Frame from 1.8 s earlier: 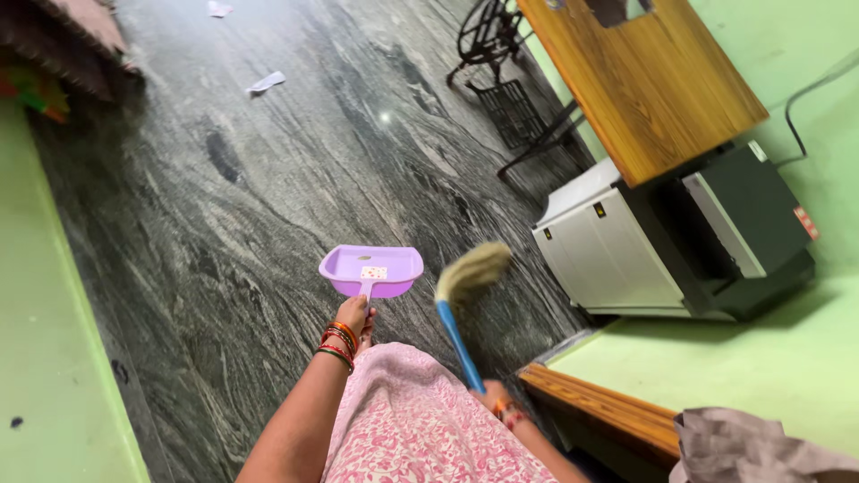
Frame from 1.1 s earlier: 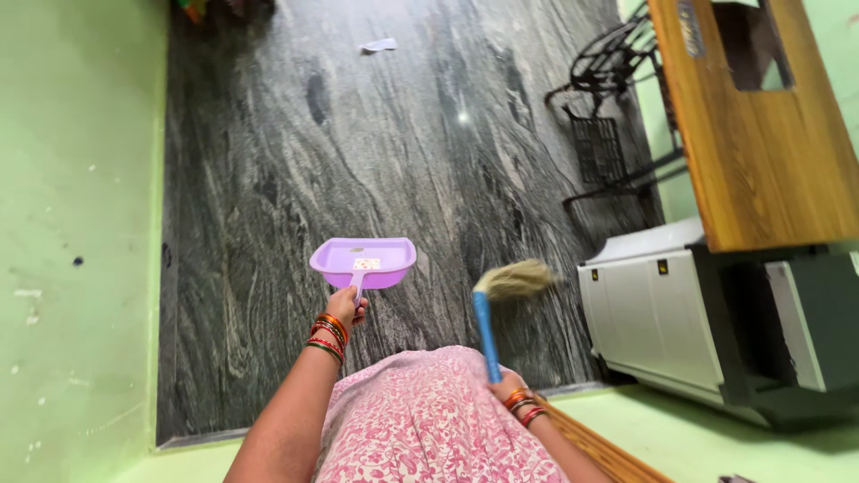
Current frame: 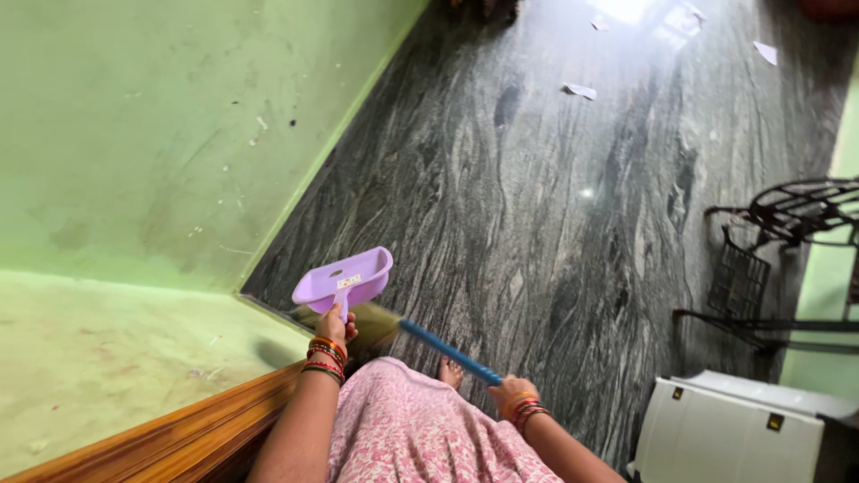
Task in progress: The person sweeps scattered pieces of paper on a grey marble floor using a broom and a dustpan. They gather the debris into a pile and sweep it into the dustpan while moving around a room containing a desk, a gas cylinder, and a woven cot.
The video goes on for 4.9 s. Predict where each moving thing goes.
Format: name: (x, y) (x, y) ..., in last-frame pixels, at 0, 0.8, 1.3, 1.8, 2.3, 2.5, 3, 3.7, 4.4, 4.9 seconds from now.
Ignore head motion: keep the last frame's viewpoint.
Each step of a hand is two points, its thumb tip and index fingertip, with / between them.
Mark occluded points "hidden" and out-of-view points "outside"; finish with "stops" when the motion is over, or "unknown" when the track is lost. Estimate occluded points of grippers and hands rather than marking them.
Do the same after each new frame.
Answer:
purple plastic dustpan: (344, 280) (317, 226) (321, 217) (322, 217) (336, 210) (344, 187) (369, 169) (340, 131) (366, 75) (422, 50)
grass broom with blue handle: (407, 326) (349, 258) (418, 205) (370, 253) (466, 214) (511, 174) (408, 190) (440, 103) (490, 53) (442, 107)
left hand: (336, 300)/(348, 304) (315, 248)/(327, 253) (320, 245)/(331, 249) (321, 240)/(333, 246) (334, 234)/(345, 239) (343, 223)/(352, 226) (362, 192)/(372, 200) (332, 158)/(342, 163) (353, 106)/(362, 112) (403, 67)/(413, 74)
right hand: (495, 393)/(493, 394) (438, 322)/(429, 317) (462, 269)/(458, 268) (462, 315)/(450, 311) (523, 282)/(511, 279) (534, 249)/(534, 241) (469, 236)/(460, 236) (467, 187)/(459, 176) (502, 128)/(496, 118) (490, 187)/(482, 180)

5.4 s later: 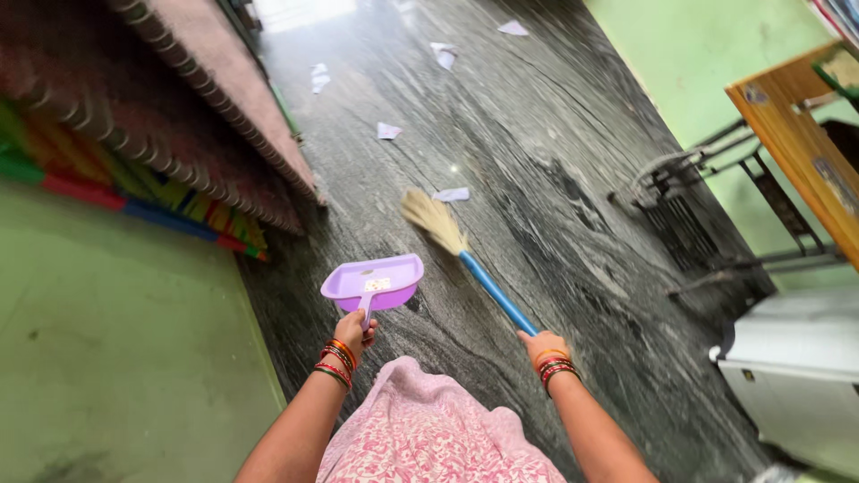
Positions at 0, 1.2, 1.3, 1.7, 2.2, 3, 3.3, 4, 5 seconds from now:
purple plastic dustpan: (373, 282) (403, 251) (397, 252) (407, 248) (486, 232) (581, 202) (604, 201) (611, 229) (581, 221)
grass broom with blue handle: (467, 259) (525, 365) (502, 359) (512, 263) (638, 357) (645, 269) (666, 346) (768, 305) (673, 283)
left hand: (360, 308)/(370, 313) (385, 276)/(390, 282) (382, 274)/(387, 280) (389, 265)/(394, 272) (469, 250)/(474, 257) (566, 218)/(566, 227) (591, 218)/(592, 225) (589, 248)/(592, 254) (565, 240)/(568, 246)
right hand: (515, 332)/(539, 345) (499, 458)/(511, 460) (477, 432)/(479, 438) (505, 356)/(508, 356) (601, 422)/(597, 435) (659, 393)/(673, 394) (662, 408)/(656, 423) (793, 384)/(800, 381) (653, 358)/(651, 364)

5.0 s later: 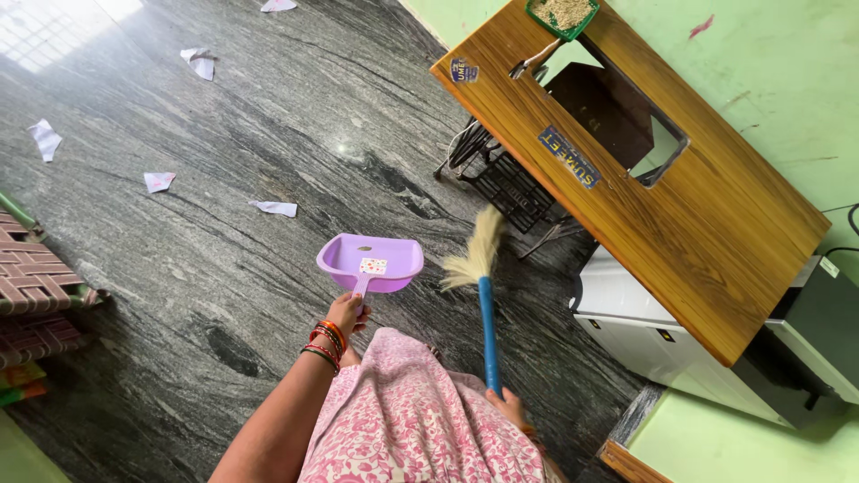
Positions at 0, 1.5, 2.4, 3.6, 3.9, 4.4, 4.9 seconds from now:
purple plastic dustpan: (370, 263) (368, 266) (336, 305) (213, 400) (193, 398) (166, 403) (131, 376)
grass broom with blue handle: (485, 286) (492, 235) (386, 335) (256, 313) (273, 398) (267, 234) (142, 287)
narrow white paper scrap: (275, 208) (275, 208) (275, 208) (149, 261) (147, 252) (120, 215) (196, 87)
left hand: (359, 294)/(366, 297) (355, 301)/(360, 307) (334, 335)/(343, 337) (230, 426)/(243, 412) (210, 420)/(223, 407) (185, 422)/(197, 408) (154, 397)/(166, 383)
right hand: (483, 380)/(484, 383) (494, 311)/(503, 309) (445, 408)/(445, 390) (399, 363)/(375, 341) (392, 353)/(375, 352) (356, 249)/(340, 248) (288, 278)/(274, 280)

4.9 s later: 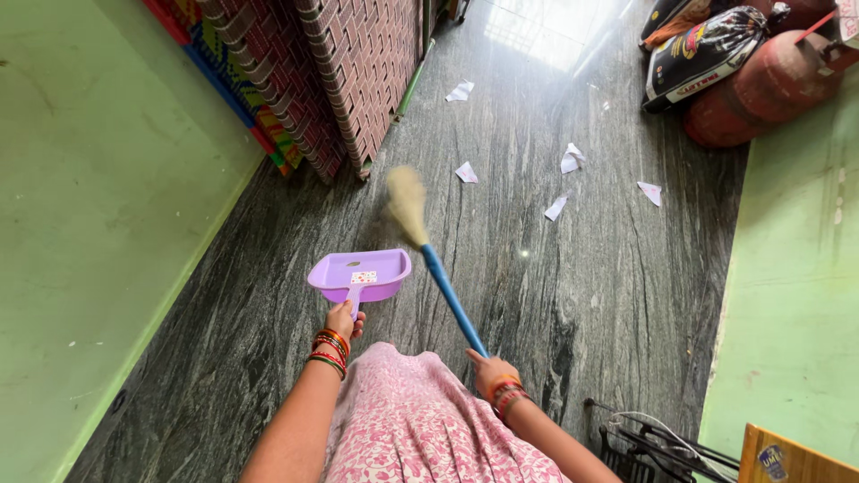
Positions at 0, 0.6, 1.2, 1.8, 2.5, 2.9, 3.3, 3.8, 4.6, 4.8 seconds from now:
purple plastic dustpan: (360, 275) (341, 237) (351, 201) (348, 168) (366, 148) (364, 139) (380, 118) (401, 107) (393, 106) (390, 103)
grass broom with blue handle: (429, 255) (495, 236) (404, 197) (483, 121) (463, 91) (526, 84) (429, 109) (488, 111) (439, 121) (465, 103)
pinkish-white paper scrap: (466, 173) (511, 166) (534, 184) (534, 184) (534, 184) (534, 184) (534, 184) (534, 184) (534, 184) hidden
creased white paper scrap: (460, 91) (460, 91) (460, 91) (460, 91) (460, 91) (487, 15) (480, 51) (508, 71) (573, 66) (573, 66)
left hand: (348, 299)/(359, 301) (333, 256)/(346, 262) (339, 223)/(351, 227) (341, 191)/(351, 193) (360, 170)/(369, 173) (358, 163)/(368, 166) (368, 152)/(378, 154) (381, 145)/(387, 143) (372, 143)/(379, 141) (369, 139)/(376, 138)
right hand: (479, 366)/(469, 351) (522, 312)/(512, 296) (466, 261)/(460, 258) (494, 226)/(493, 210) (499, 145)/(491, 143) (517, 156)/(520, 144) (491, 187)/(479, 181) (502, 176)/(499, 167) (480, 177)/(467, 171) (483, 168)/(479, 160)

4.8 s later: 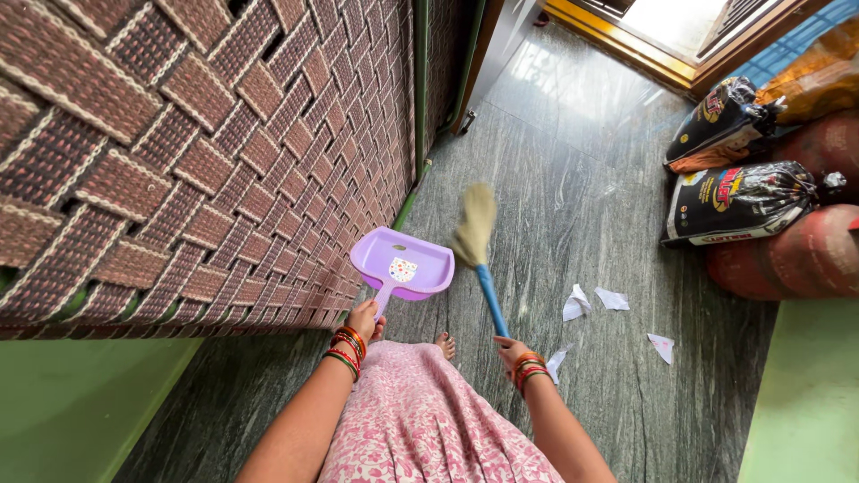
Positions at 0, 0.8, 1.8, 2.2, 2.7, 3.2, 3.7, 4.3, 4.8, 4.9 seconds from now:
purple plastic dustpan: (403, 264) (398, 256) (447, 217) (435, 198) (432, 206) (429, 205) (440, 176) (442, 120) (443, 71) (447, 65)
grass broom with blue handle: (482, 271) (456, 212) (484, 179) (536, 222) (511, 162) (505, 195) (552, 163) (494, 115) (527, 63) (508, 46)
left hand: (374, 303)/(383, 298) (378, 289)/(388, 289) (423, 237)/(433, 240) (413, 224)/(422, 226) (410, 228)/(418, 231) (405, 232)/(413, 234) (415, 199)/(423, 202) (414, 141)/(422, 145) (421, 84)/(428, 91) (426, 77)/(431, 84)
right hand: (494, 348)/(490, 333) (488, 287)/(476, 276) (528, 269)/(516, 249) (532, 294)/(531, 275) (510, 274)/(510, 252) (512, 278)/(508, 262) (503, 249)/(515, 230) (497, 197)/(496, 183) (490, 153)/(498, 139) (493, 143)/(494, 130)

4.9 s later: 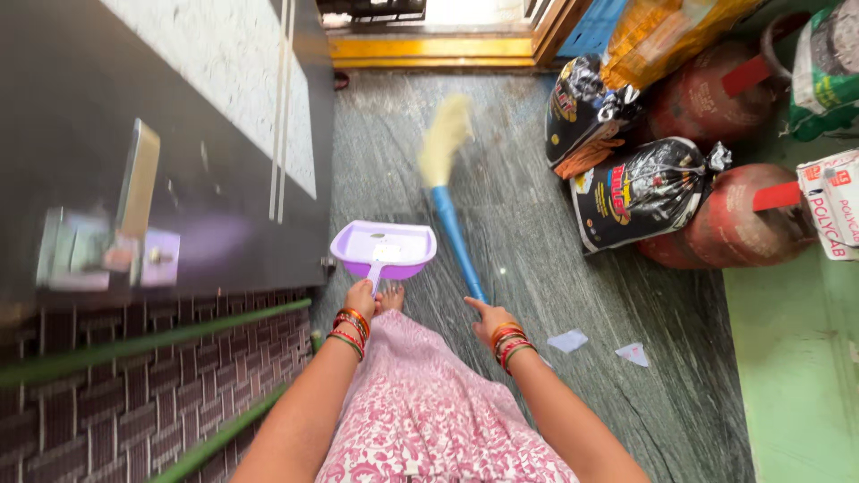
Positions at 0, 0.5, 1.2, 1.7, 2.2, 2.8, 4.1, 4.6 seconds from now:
purple plastic dustpan: (384, 250) (383, 178) (402, 130) (412, 123) (435, 132) (500, 181) (508, 226) (509, 225)
grass broom with blue handle: (440, 196) (430, 125) (514, 157) (455, 143) (515, 222) (474, 229) (562, 314) (496, 367)
crumpled folded white paper scrap: (537, 289) (537, 289) (537, 289) (537, 289) (537, 289) (537, 289) (592, 306) (609, 316)
left hand: (369, 280)/(378, 278) (365, 213)/(373, 212) (379, 157)/(388, 160) (388, 148)/(396, 151) (411, 149)/(417, 156) (469, 181)/(470, 194) (483, 220)/(478, 234) (484, 220)/(480, 233)
right hand: (479, 321)/(472, 298) (472, 196)/(477, 195) (466, 257)/(477, 238) (464, 220)/(459, 212) (461, 299)/(471, 286) (452, 335)/(448, 327) (506, 425)/(508, 409) outside

